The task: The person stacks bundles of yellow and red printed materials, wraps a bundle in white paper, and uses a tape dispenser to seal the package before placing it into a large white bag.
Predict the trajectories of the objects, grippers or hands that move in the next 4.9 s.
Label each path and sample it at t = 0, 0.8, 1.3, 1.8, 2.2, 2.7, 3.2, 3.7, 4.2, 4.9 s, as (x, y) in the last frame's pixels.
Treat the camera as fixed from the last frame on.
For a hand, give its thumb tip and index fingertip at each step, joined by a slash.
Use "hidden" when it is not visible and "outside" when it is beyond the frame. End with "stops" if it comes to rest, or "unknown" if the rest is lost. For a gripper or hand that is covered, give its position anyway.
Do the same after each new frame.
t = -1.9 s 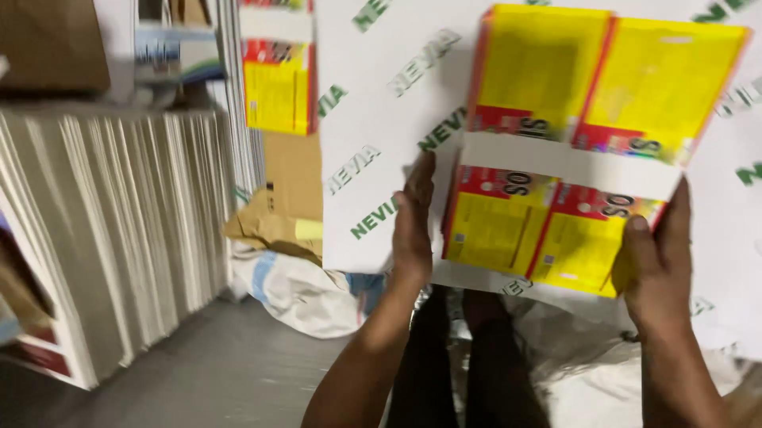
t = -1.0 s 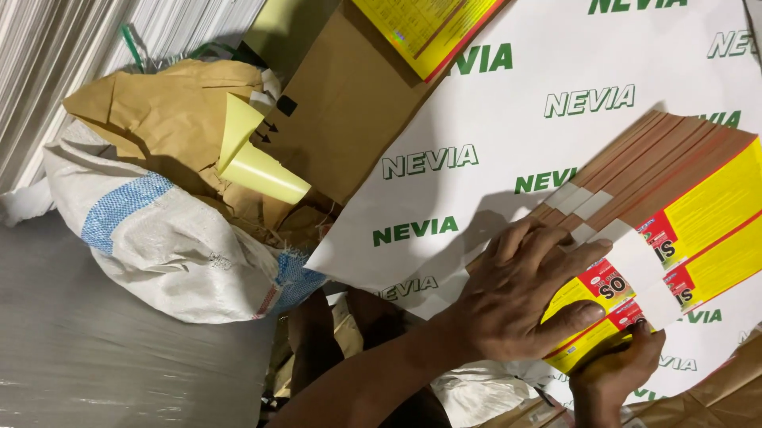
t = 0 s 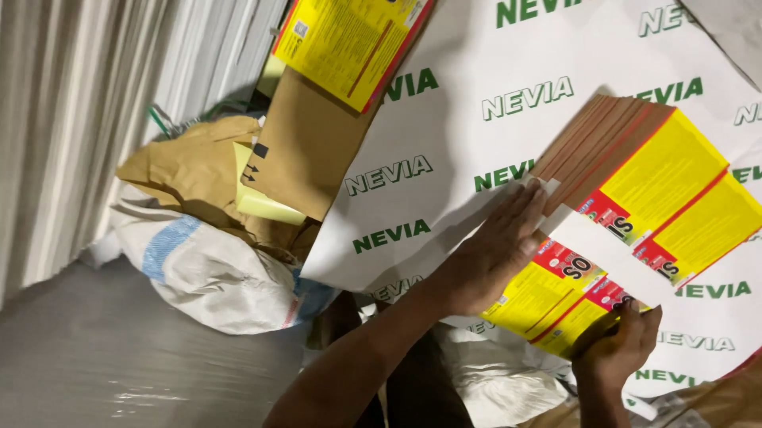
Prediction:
banded stack of yellow and red labels: (613, 240) (487, 147) stops
white NEVIA wrapping paper sheet: (500, 166) (633, 279) (621, 321) (622, 248) (620, 243) (632, 262) (639, 255) (651, 262) (645, 255) (601, 255)
left hand: (536, 248)/(545, 194) (427, 246)/(417, 216) (501, 336)/(521, 271) (542, 340)/(579, 266) (548, 335)/(583, 261) (543, 344)/(567, 264) (556, 351)/(565, 262) outside outside (587, 295)/(589, 247)
right hand: (635, 306)/(627, 303) (707, 406)/(743, 405) (642, 420)/(731, 378) (512, 308)/(518, 288) (534, 304)/(531, 282) (656, 246)/(674, 215) (740, 227)/(750, 199) (585, 336)/(643, 312) (576, 336)/(625, 306) (553, 369)/(568, 329)

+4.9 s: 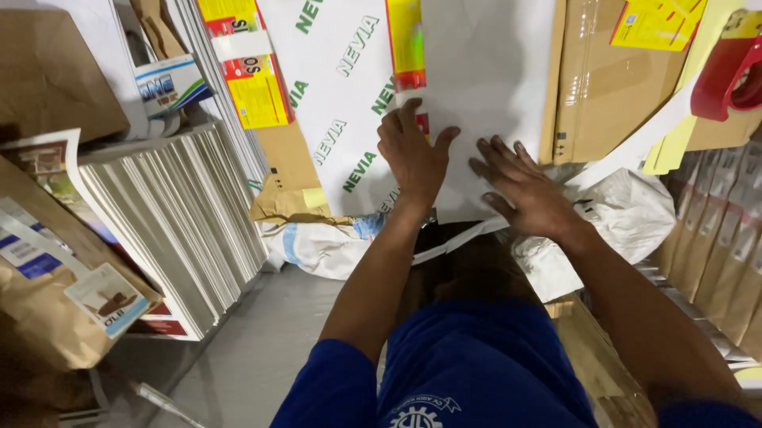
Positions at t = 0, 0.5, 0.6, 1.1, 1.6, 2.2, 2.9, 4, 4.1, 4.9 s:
white NEVIA wrapping paper sheet: (446, 95) (456, 113) (459, 117) (459, 118) (451, 121) (449, 126) (462, 127) (445, 127) (446, 131) (435, 76)
left hand: (455, 129)/(417, 99) (489, 192)/(489, 167) (508, 212)/(495, 169) (482, 232)/(476, 221) (481, 233)/(470, 232) (477, 242)/(467, 243) (471, 244)/(480, 222) (464, 241)/(450, 237) (455, 235)/(434, 235) (322, 133)/(323, 127)
right hand: (484, 198)/(472, 162) (477, 234)/(478, 216) (477, 225)/(476, 215) (475, 237)/(476, 223) (494, 220)/(484, 212) (494, 219)/(474, 214) (502, 229)/(485, 227) (531, 228)/(543, 227) (561, 218)/(585, 204) (465, 111)/(449, 63)

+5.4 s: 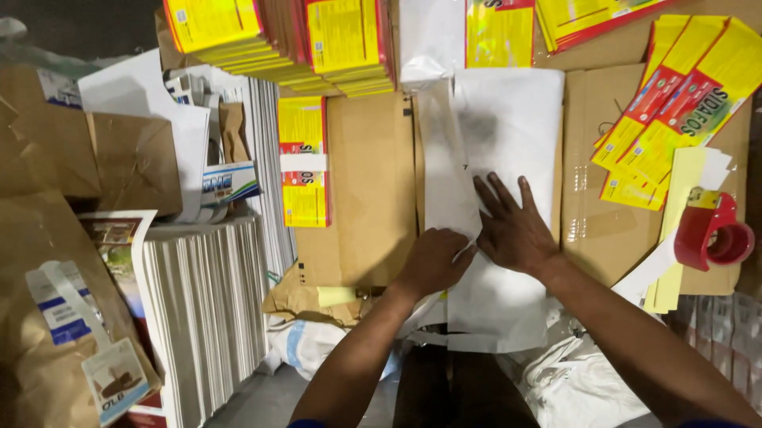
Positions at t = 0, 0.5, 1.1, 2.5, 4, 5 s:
left hand: (476, 248)/(462, 253) (484, 247)/(470, 252) (458, 324)/(448, 290) (483, 94)/(480, 78) (466, 236)/(458, 194) (472, 228)/(467, 189)
right hand: (480, 243)/(489, 222) (485, 247)/(487, 218) (483, 204)/(488, 213) (486, 202)/(491, 209) (491, 238)/(483, 203) (479, 241)/(476, 195)

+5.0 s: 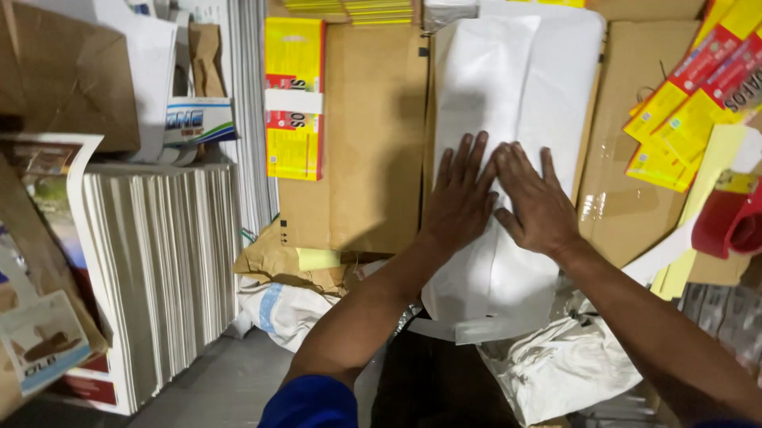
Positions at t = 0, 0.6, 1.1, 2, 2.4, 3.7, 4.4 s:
white NEVIA wrapping paper sheet: (506, 172) (484, 154) (512, 157) (520, 154) (519, 169) (511, 187) (511, 187)
red tape dispenser: (727, 219) (727, 219) (727, 219) (727, 219) (727, 219) (721, 216) (601, 236)
left hand: (495, 193)/(496, 148) (453, 169)/(420, 134) (471, 170)/(436, 118) (482, 176)/(477, 131) (512, 189)/(516, 142) (500, 221)/(536, 133) (523, 159)/(523, 154)
right hand: (502, 208)/(506, 155) (501, 185)/(491, 152) (530, 182)/(571, 125) (521, 194)/(526, 152) (516, 201)/(520, 166) (727, 230)/outside (677, 249)/(649, 214)

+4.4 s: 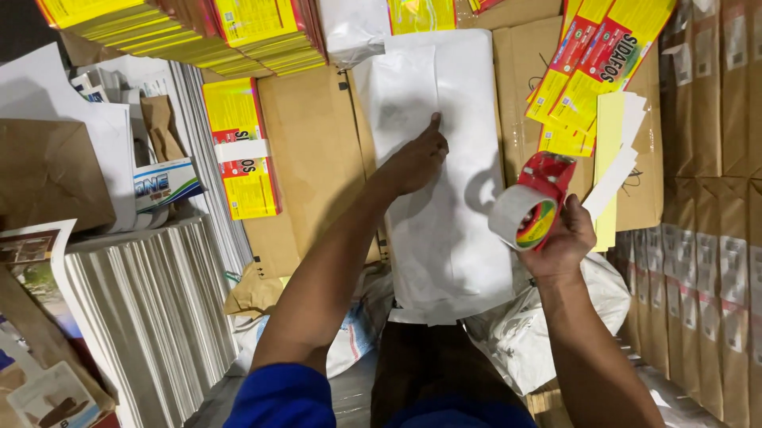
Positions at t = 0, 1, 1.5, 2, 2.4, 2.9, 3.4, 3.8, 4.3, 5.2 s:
red tape dispenser: (533, 204) (469, 186) (464, 189) (455, 174) (461, 174) (457, 196) (445, 180) (447, 177) (450, 177) (453, 178)
left hand: (442, 156)/(444, 151) (450, 148)/(455, 151) (451, 152)/(449, 161) (439, 149)/(441, 148) (446, 133)/(445, 133) (449, 105)/(440, 97) (440, 97)/(444, 92) (431, 86)/(433, 88) (447, 144)/(458, 121) (468, 303)/(462, 269)
right hand: (578, 200)/(552, 176) (465, 204)/(487, 171) (464, 207)/(479, 176) (457, 202)/(470, 163) (450, 203)/(468, 159) (450, 216)/(469, 171) (435, 199)/(456, 160) (438, 194)/(455, 164) (435, 196)/(458, 166) (436, 202)/(454, 172)

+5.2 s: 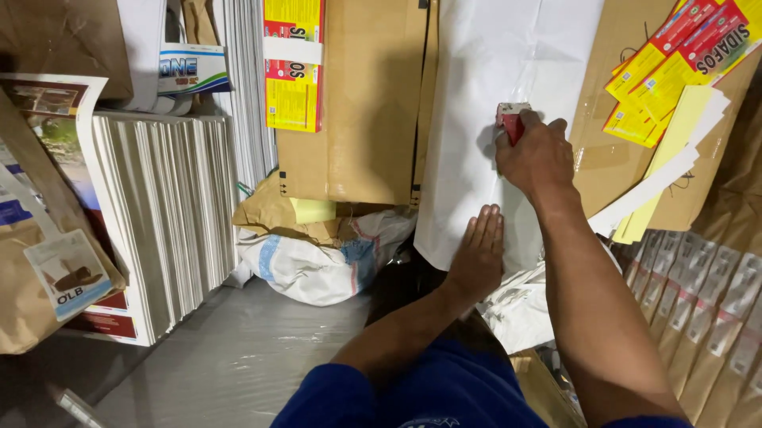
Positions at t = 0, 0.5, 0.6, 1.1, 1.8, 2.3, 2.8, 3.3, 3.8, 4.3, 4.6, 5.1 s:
white NEVIA wrapping paper sheet: (502, 125) (501, 138) (501, 138) (501, 138) (501, 138) (501, 138) (495, 131) (493, 130) (502, 125) (516, 114) (501, 117) (501, 132)
red tape dispenser: (513, 125) (506, 139) (509, 136) (512, 138) (493, 219) (560, 240) (584, 182) (556, 181) (607, 168) (574, 157) (559, 167) (537, 158)
left hand: (493, 254)/(496, 221) (493, 244)/(492, 219) (478, 206)/(485, 195) (519, 122)/(544, 84) (511, 110)/(523, 97) (500, 139)/(500, 117) (474, 216)/(469, 197) (487, 209)/(484, 202) (472, 148)/(457, 128) (478, 169)/(487, 131) (495, 134)/(499, 125) (524, 118)/(515, 127)
right hand: (499, 141)/(525, 114) (496, 156)/(524, 126) (498, 155)/(523, 128) (498, 151)/(524, 127) (489, 225)/(509, 197) (579, 248)/(552, 226) (572, 194)/(588, 171) (541, 188)/(564, 178) (597, 172)/(589, 155) (573, 168)/(574, 145) (564, 176)/(576, 151) (532, 183)/(567, 154)

